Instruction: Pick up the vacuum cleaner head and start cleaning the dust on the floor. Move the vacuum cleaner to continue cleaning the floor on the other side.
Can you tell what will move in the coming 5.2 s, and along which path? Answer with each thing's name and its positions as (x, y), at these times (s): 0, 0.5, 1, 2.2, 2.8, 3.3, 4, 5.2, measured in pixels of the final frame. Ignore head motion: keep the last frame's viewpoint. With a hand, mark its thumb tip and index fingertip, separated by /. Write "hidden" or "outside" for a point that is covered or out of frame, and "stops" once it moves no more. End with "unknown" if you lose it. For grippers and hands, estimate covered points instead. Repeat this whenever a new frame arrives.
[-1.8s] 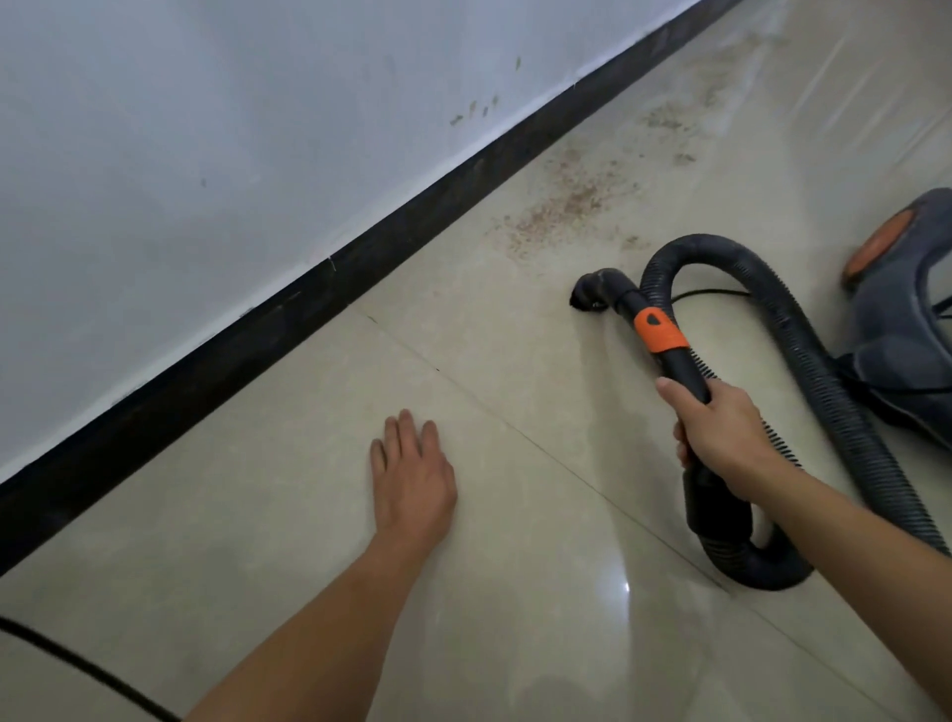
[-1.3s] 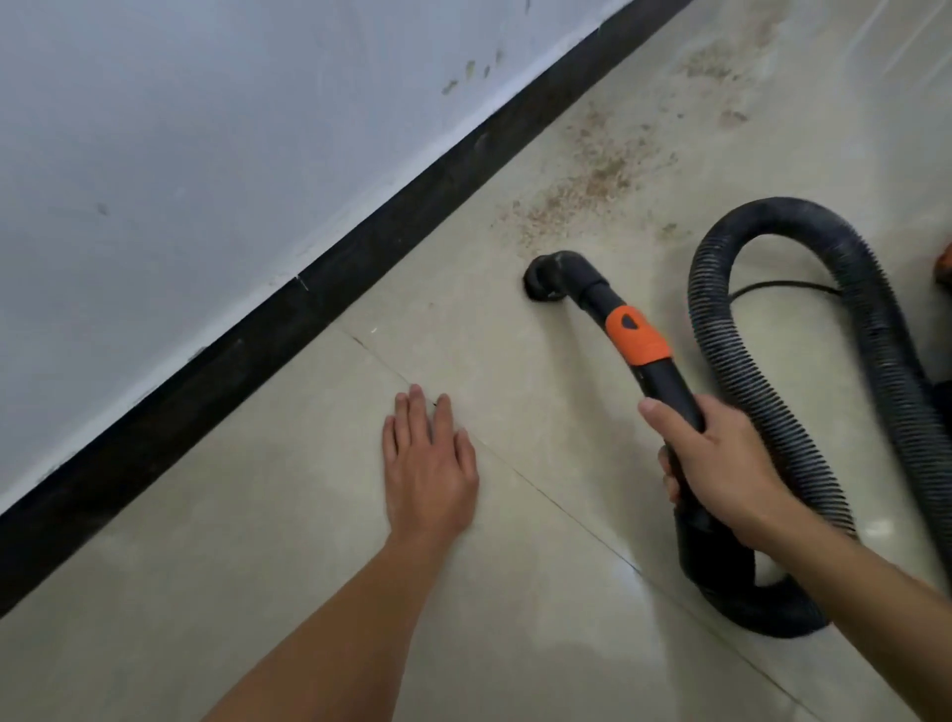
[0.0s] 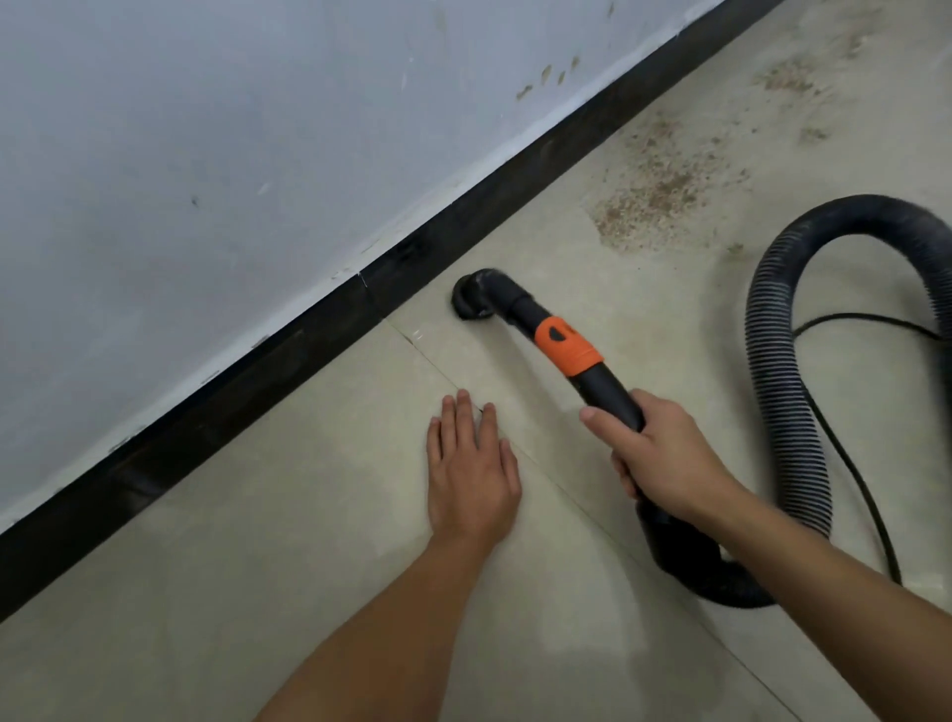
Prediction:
black vacuum hose handle with orange band and brush nozzle: (568, 347) (627, 561) hidden hidden hidden hidden hidden outside
left hand: (500, 441)/(484, 406) (446, 671)/(437, 645) unknown
right hand: (583, 408)/(609, 428) (668, 718)/outside unknown

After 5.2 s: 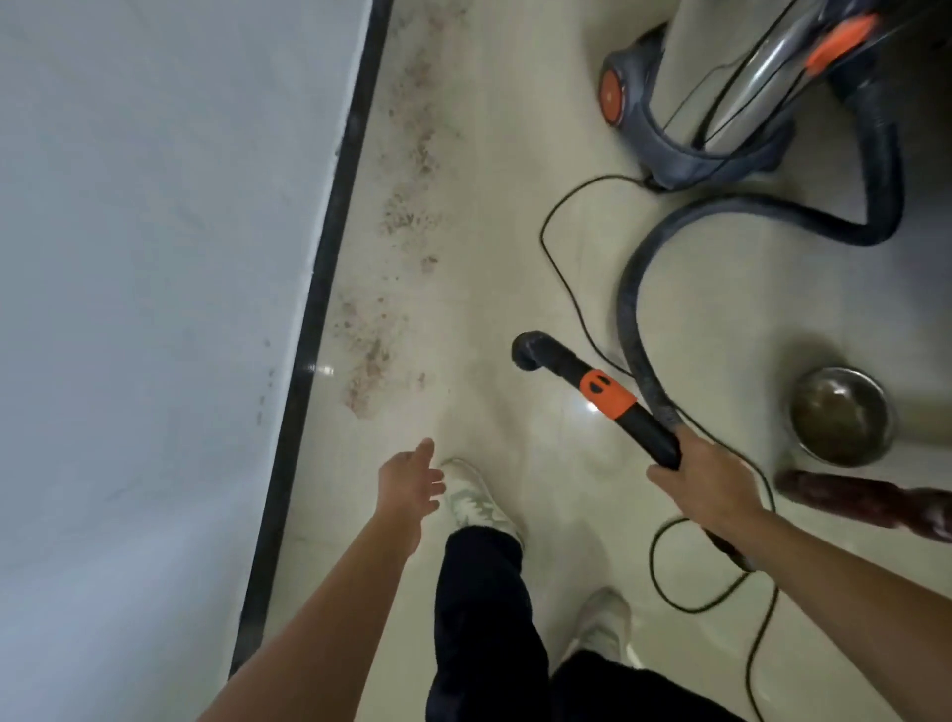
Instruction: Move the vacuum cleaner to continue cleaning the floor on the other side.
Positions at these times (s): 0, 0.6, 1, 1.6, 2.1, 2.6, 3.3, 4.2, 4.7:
black vacuum hose handle with orange band and brush nozzle: (607, 395) (520, 453) (488, 442) (493, 451) (474, 433) (441, 447) (410, 445) (387, 442) (490, 416)
left hand: (433, 440)/(439, 462) (417, 519)/(407, 517) (368, 499)/(358, 482) (364, 499)/(355, 481) (364, 498)/(356, 478) (361, 498)/(355, 480) (363, 498)/(354, 481) (358, 499)/(349, 480) (360, 480)/(350, 470)
right hand: (650, 466)/(665, 441) (528, 506)/(534, 505) (492, 476)/(501, 478) (505, 490)/(509, 491) (486, 471)/(491, 471) (458, 483)/(464, 483) (430, 478)/(437, 477) (412, 471)/(417, 469) (501, 452)/(506, 457)

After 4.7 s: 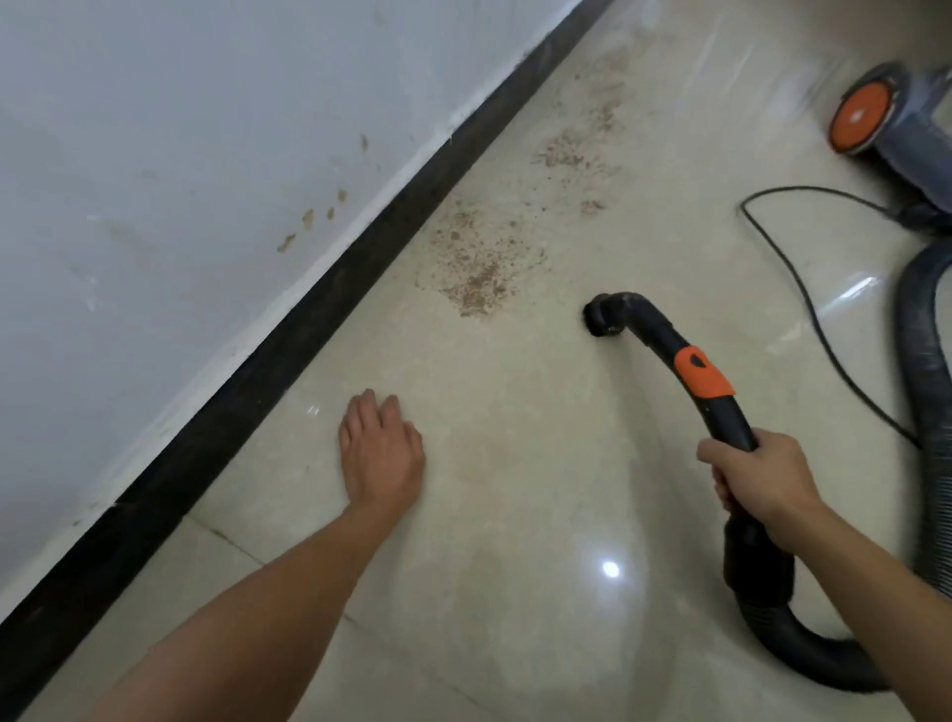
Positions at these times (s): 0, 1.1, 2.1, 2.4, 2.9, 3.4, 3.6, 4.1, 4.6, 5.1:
black vacuum hose handle with orange band and brush nozzle: (704, 374) (567, 326) (506, 309) (637, 367) (639, 320) (563, 292) (536, 266) (508, 272) (733, 460) (690, 411)
left hand: (399, 432)/(386, 410) (414, 424)/(393, 396) (410, 427)/(390, 402) (403, 429)/(383, 400) (417, 425)/(396, 396) (416, 424)/(396, 398) (416, 423)/(395, 399) (408, 424)/(389, 400) (403, 429)/(384, 404) (442, 388)/(430, 370)
right hand: (701, 455)/(716, 466) (576, 399)/(586, 401) (526, 381)/(537, 378) (651, 446)/(663, 452) (632, 394)/(641, 397) (566, 364)/(576, 362) (537, 332)/(547, 331) (521, 337)/(531, 335) (760, 559)/(783, 567) (694, 498)/(710, 497)

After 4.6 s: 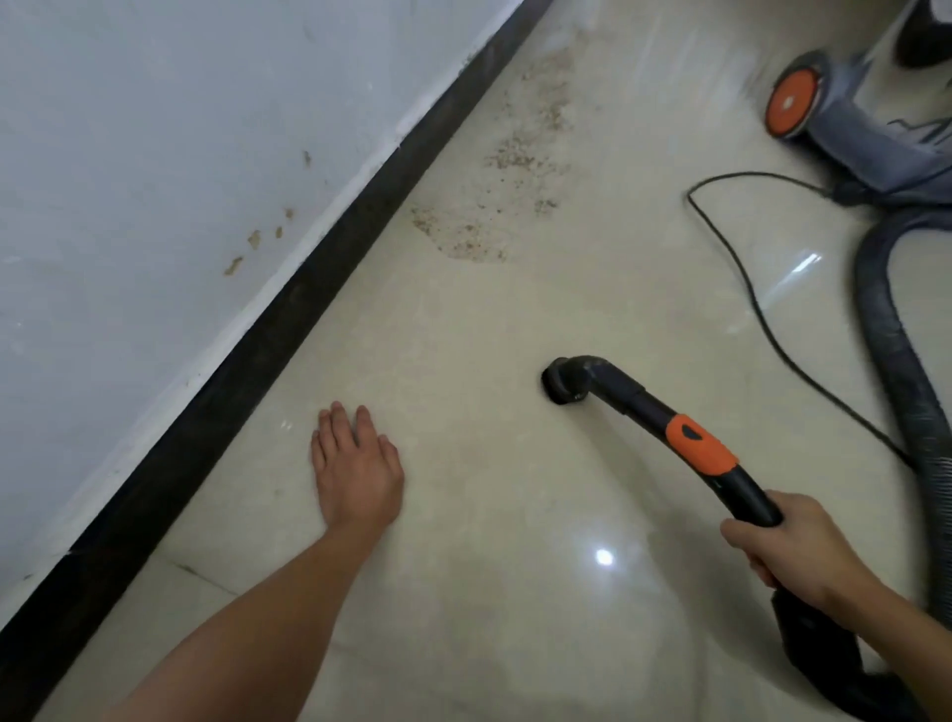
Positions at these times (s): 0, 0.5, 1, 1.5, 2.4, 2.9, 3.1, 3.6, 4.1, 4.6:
black vacuum hose handle with orange band and brush nozzle: (701, 447) (657, 403) (609, 297) (537, 263) (503, 247) (620, 274) (578, 255) (520, 190) (554, 230) (620, 258)
left hand: (375, 442)/(355, 418) (413, 397)/(400, 379) (419, 304)/(397, 283) (417, 305)/(395, 291) (411, 305)/(388, 288) (417, 306)/(394, 284) (417, 307)/(395, 285) (416, 306)/(395, 289) (410, 301)/(385, 289) (413, 288)/(386, 274)
right hand: (732, 542)/(753, 548) (666, 487)/(681, 485) (611, 369)/(621, 369) (540, 320)/(547, 319) (516, 303)/(525, 294) (623, 336)/(632, 334) (583, 315)/(592, 315) (525, 244)/(533, 243) (575, 277)/(588, 272) (649, 310)/(660, 308)

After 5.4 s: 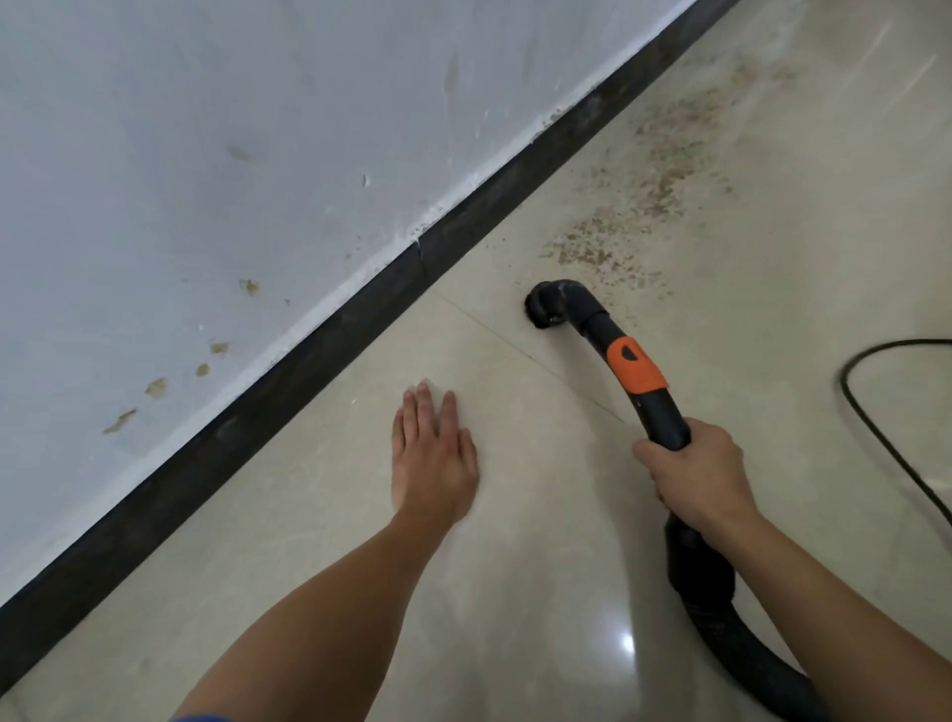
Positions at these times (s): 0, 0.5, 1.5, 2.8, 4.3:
black vacuum hose handle with orange band and brush nozzle: (635, 366) (559, 272) (800, 422) (660, 324) (809, 404)
right hand: (640, 449)/(653, 456) (557, 339)/(568, 340) (789, 519)/(806, 534) (666, 403)/(677, 402) (799, 495)/(816, 509)

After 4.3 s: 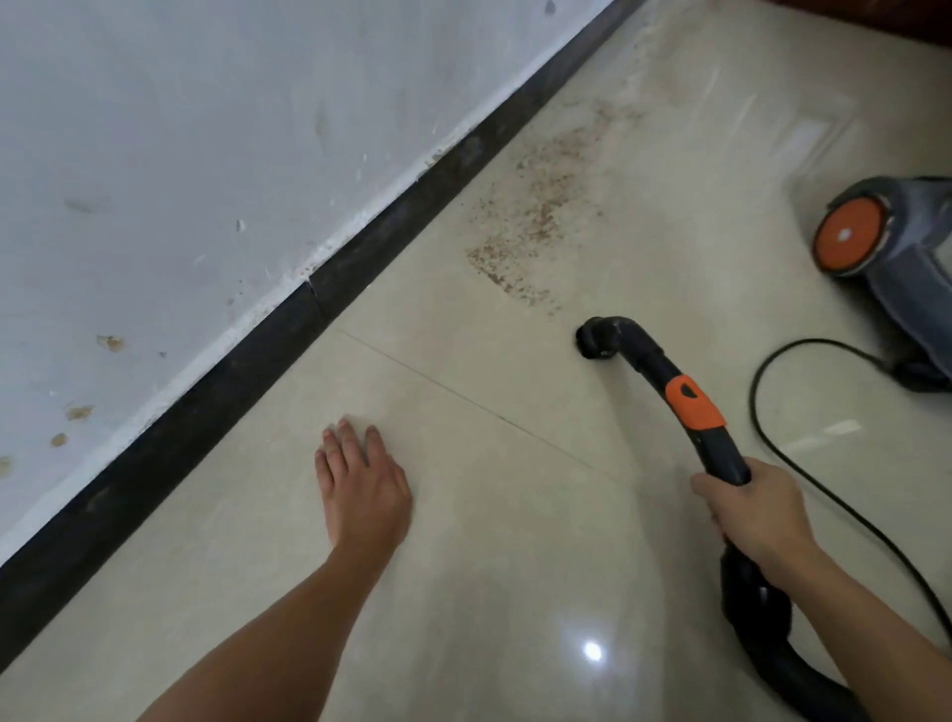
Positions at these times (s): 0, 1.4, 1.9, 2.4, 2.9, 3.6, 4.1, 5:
black vacuum hose handle with orange band and brush nozzle: (693, 403) (587, 285) (542, 233) (580, 314) (691, 338) (700, 280) (642, 283) (571, 195)
left hand: (388, 456)/(364, 424) (465, 394)/(439, 365) (464, 398)/(438, 371) (452, 401)/(428, 378) (476, 298)/(456, 286) (489, 301)/(460, 288) (492, 297)/(462, 284) (491, 299)/(462, 292)
right hand: (695, 487)/(709, 498) (591, 349)/(600, 348) (546, 291)/(555, 288) (594, 378)/(609, 380) (707, 404)/(723, 405) (705, 337)/(717, 337) (655, 338)/(664, 331) (579, 244)/(589, 242)

